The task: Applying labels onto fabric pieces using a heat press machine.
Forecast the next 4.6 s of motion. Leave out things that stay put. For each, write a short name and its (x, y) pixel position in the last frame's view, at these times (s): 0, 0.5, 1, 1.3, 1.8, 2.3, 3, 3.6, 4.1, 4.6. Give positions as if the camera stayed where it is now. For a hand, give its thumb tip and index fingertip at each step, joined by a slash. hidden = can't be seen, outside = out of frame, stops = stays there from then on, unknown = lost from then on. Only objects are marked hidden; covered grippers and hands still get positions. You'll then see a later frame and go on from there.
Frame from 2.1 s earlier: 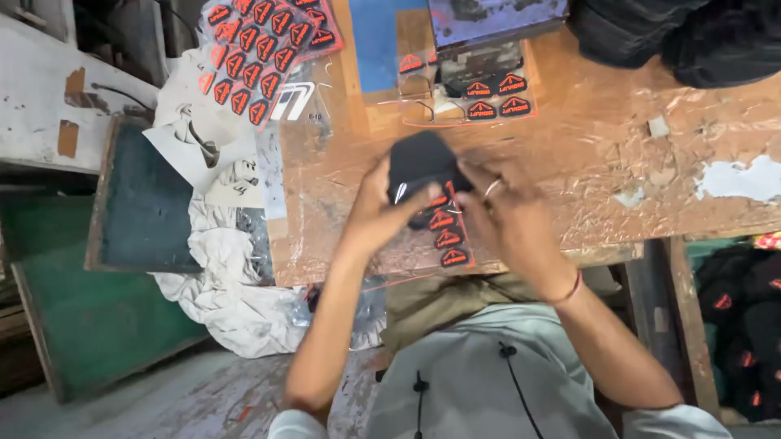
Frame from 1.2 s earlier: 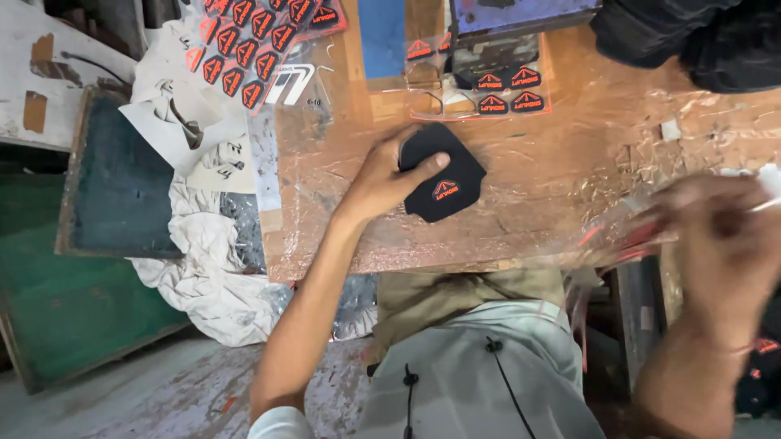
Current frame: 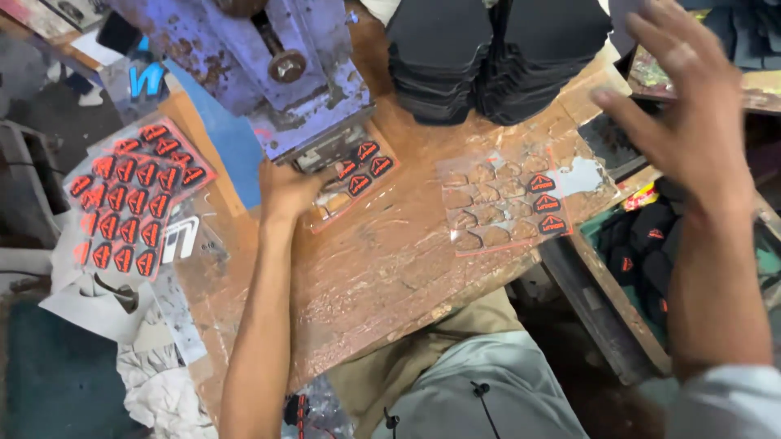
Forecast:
clear label sheet with few orange logos: (506, 201) (506, 201) (506, 201) (506, 201) (506, 201) (548, 224) (303, 191) (298, 198) (296, 196) (305, 195)
clear label sheet with many orange logos and a row of half logos: (342, 174) (253, 315) (215, 334) (215, 334) (215, 334) (215, 334) (215, 334) (215, 334) (215, 334) (211, 364)
black fabric piece: (338, 162) (226, 290) (208, 302) (208, 302) (208, 302) (208, 302) (208, 302) (208, 302) (208, 302) (192, 347)
black fabric piece: hidden (451, 143) (333, 176) (333, 178) (336, 173) stops
left hand: (341, 169)/(315, 139) (246, 313)/(211, 284) (330, 231)/(291, 195) (331, 232)/(302, 197) (328, 229)/(303, 195) (325, 232)/(306, 197) (321, 233)/(304, 197) (316, 232)/(301, 195) (316, 230)/(299, 195) (208, 349)/(153, 349)
right hand: (599, 91)/(636, 23) (476, 220)/(470, 205) (356, 234)/(339, 185) (355, 225)/(339, 177) (357, 218)/(346, 179) (566, 191)/(555, 197) (343, 184)/(345, 161) (349, 191)/(347, 170) (346, 190)/(343, 168) (413, 229)/(409, 217)

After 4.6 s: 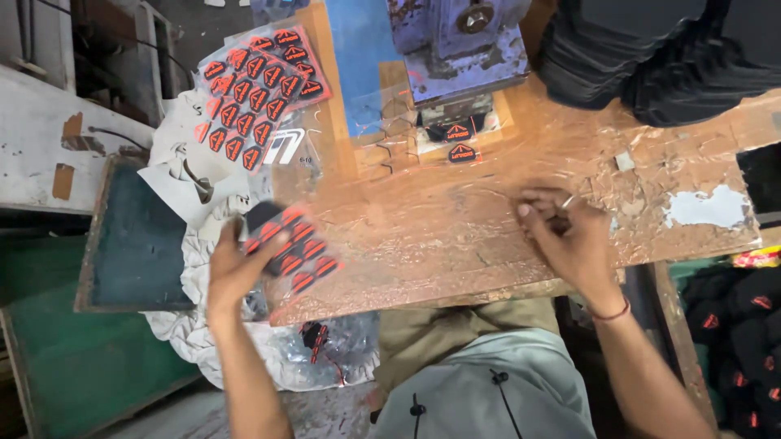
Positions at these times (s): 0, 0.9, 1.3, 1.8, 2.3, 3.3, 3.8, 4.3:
clear label sheet with few orange logos: (415, 132) (415, 132) (415, 132) (415, 132) (445, 136) (326, 241) (311, 229) (311, 229)
clear label sheet with many orange logos and a row of half logos: (281, 254) (416, 269) (598, 232) (634, 202) stops
black fabric piece: (269, 232) (430, 209) (427, 214) (622, 259) hidden hidden hidden hidden
black fabric piece: (454, 126) (454, 126) (454, 126) (454, 126) (467, 113) (349, 190) (327, 185) (327, 185)
black fabric piece: hidden hidden hidden hidden hidden (457, 137) (460, 117) (460, 112)
left hand: (283, 239)/(237, 220) (427, 177)/(422, 173) (424, 189)/(420, 173) (498, 227)/(473, 157) (481, 123)/(472, 72) (379, 177)/(331, 127) (447, 169)/(436, 122) (449, 167)/(441, 125)
right hand: (526, 207)/(527, 192) (485, 304)/(486, 302) (680, 208)/(678, 211) (630, 281)/(647, 247) outside (465, 227)/(481, 160) (478, 173)/(484, 119) (478, 167)/(484, 124)

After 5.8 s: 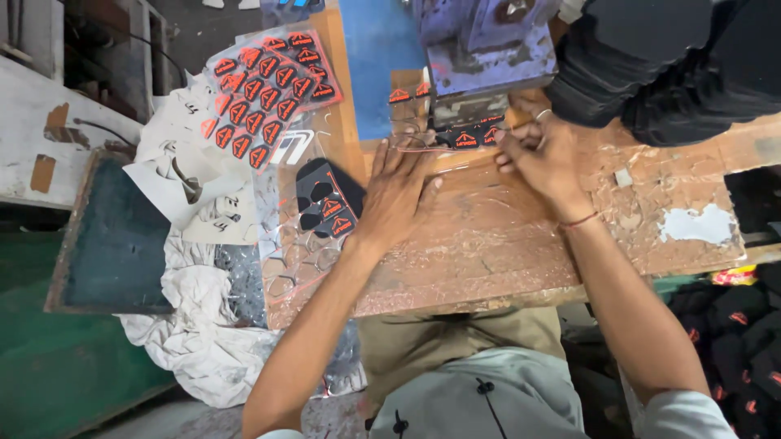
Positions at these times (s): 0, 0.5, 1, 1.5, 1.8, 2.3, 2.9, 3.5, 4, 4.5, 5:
clear label sheet with few orange logos: (310, 238) (310, 238) (310, 238) (373, 263) (408, 255) (495, 239) (614, 216) stops
clear label sheet with many orange logos and a row of half logos: (451, 119) (449, 122) (451, 121) (450, 117) (450, 117) (450, 117) (450, 117) (470, 121) (409, 182) (314, 219) (314, 219)
black fabric piece: (328, 195) (328, 195) (328, 195) (379, 222) (420, 211) (423, 214) (484, 283) hidden hidden hidden hidden
black fabric piece: (467, 134) (467, 134) (467, 134) (467, 134) (467, 134) (467, 134) (467, 134) (476, 127) (418, 170) (323, 213) (323, 213)
black fabric piece: hidden hidden hidden hidden hidden hidden hidden outside outside (489, 196) (458, 204)
left hand: (437, 181)/(440, 143) (438, 176)/(440, 135) (440, 176)/(443, 138) (382, 230)/(368, 182) (414, 211)/(409, 198) (414, 178)/(407, 202) (477, 276)/(458, 256) (456, 150)/(471, 128) (409, 218)/(424, 195) (451, 251)/(424, 191) (440, 217)/(414, 165)
right hand: (499, 135)/(511, 100) (496, 135)/(510, 102) (500, 133)/(512, 102) (527, 217)/(527, 202) (437, 214)/(429, 192) (512, 328)/(507, 320) (531, 299)/(534, 273) outside outside (513, 231)/(519, 223) (493, 207)/(494, 190)

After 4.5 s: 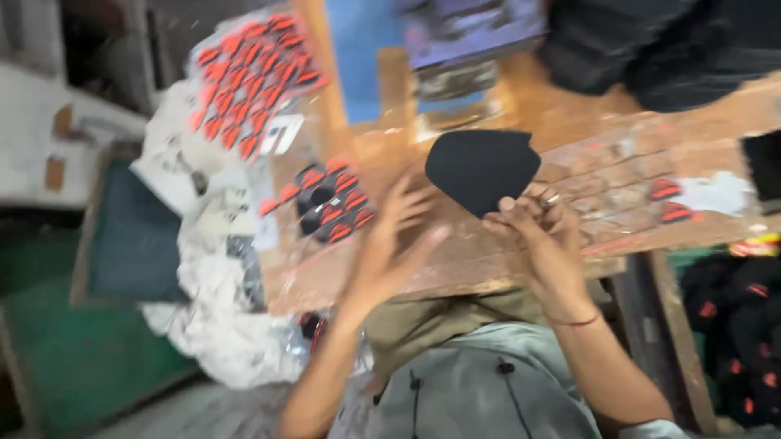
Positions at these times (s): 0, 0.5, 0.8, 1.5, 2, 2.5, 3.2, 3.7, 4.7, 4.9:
clear label sheet with few orange logos: (616, 189) (616, 189) (616, 189) (616, 189) (692, 209) (372, 174) (402, 82) (398, 90) stops
black fabric piece: (482, 168) (450, 179) (449, 101) (439, 93) stops
left hand: (441, 230)/(410, 168) (431, 194)/(401, 141) (426, 95)/(401, 87) (432, 149)/(422, 103) (429, 153)/(422, 106) (435, 167)/(428, 118) (432, 149)/(424, 103) (433, 148)/(428, 102) (435, 148)/(433, 101) (415, 161)/(409, 115)
right hand: (508, 204)/(514, 195) (487, 179)/(488, 161) (478, 86)/(481, 83) (464, 132)/(465, 92) (674, 199)/(696, 198) (423, 144)/(411, 131) (474, 105)/(476, 92) (468, 108)/(468, 91) (474, 106)/(474, 93) (488, 127)/(487, 110)

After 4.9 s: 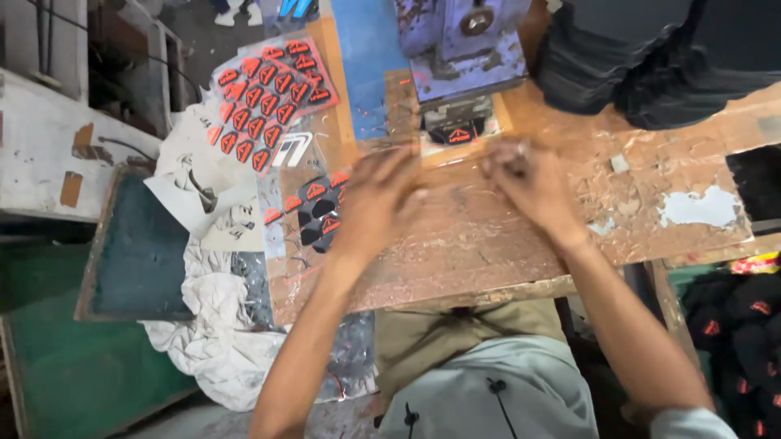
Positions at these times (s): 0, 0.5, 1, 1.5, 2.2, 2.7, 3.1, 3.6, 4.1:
clear label sheet with few orange logos: (412, 122) (412, 122) (412, 122) (412, 122) (452, 117) (412, 166) (339, 225) (327, 222) (327, 222)
clear label sheet with many orange logos and a row of half logos: (312, 222) (408, 247) (429, 271) (626, 205) stops
black fabric piece: (321, 216) (414, 241) (419, 214) (414, 231) outside hidden hidden hidden hidden
black fabric piece: (455, 129) (455, 129) (455, 129) (455, 129) (480, 122) (464, 145) (381, 207) (354, 199) (354, 199)
black fabric piece: hidden hidden hidden hidden outside outside outside (462, 192) (463, 130)
left hand: (423, 191)/(418, 149) (408, 228)/(397, 205) (419, 189)/(412, 217) (417, 239)/(391, 187) (464, 163)/(468, 131) (433, 188)/(452, 164) (377, 285)/(372, 238) (438, 213)/(421, 180) (433, 118)/(405, 67)
right hand: (491, 161)/(490, 145) (440, 227)/(439, 184) (477, 289)/(470, 291) (653, 198)/(676, 172) outside outside outside (496, 214)/(503, 186) (490, 119)/(497, 117)

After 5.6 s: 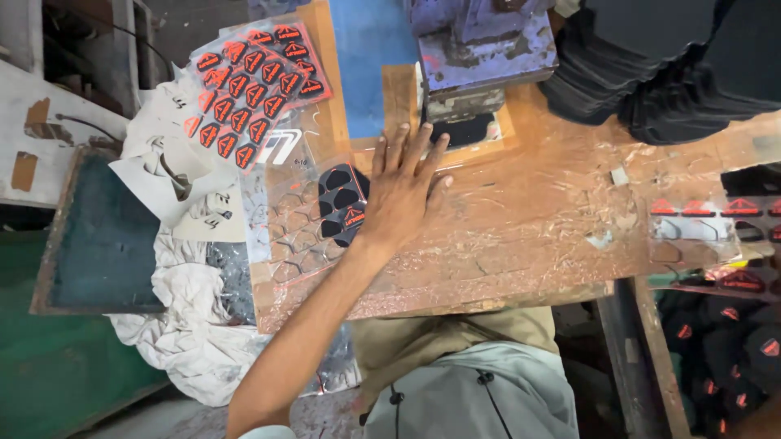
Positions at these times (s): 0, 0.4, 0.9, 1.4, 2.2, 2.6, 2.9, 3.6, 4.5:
clear label sheet with few orange logos: (315, 222) (315, 222) (315, 222) (315, 222) (334, 218) (394, 237) (390, 235) (631, 219) (631, 219)
clear label sheet with many orange logos and a row of half logos: (720, 244) (432, 176) (439, 102) (430, 99) (407, 99) (407, 99) (407, 99) (407, 99) hidden
black fabric piece: (343, 202) (343, 202) (343, 202) (343, 202) (358, 196) (410, 193) (409, 197) (420, 251) (741, 270)
left hand: (449, 181)/(443, 136) (448, 190)/(442, 155) (450, 176)/(436, 128) (449, 174)/(433, 122) (351, 182)/(327, 139) (404, 191)/(394, 178) (409, 175)/(403, 199) (427, 255)/(400, 238) (487, 169)/(481, 131)
right hand: (702, 248)/(711, 234) (494, 203)/(483, 189) (504, 104)/(499, 91) (504, 99)/(501, 97) (543, 185)/(539, 170) (433, 209)/(426, 175) (453, 236)/(439, 223) (681, 208)/(718, 184) (735, 289)/(730, 296)

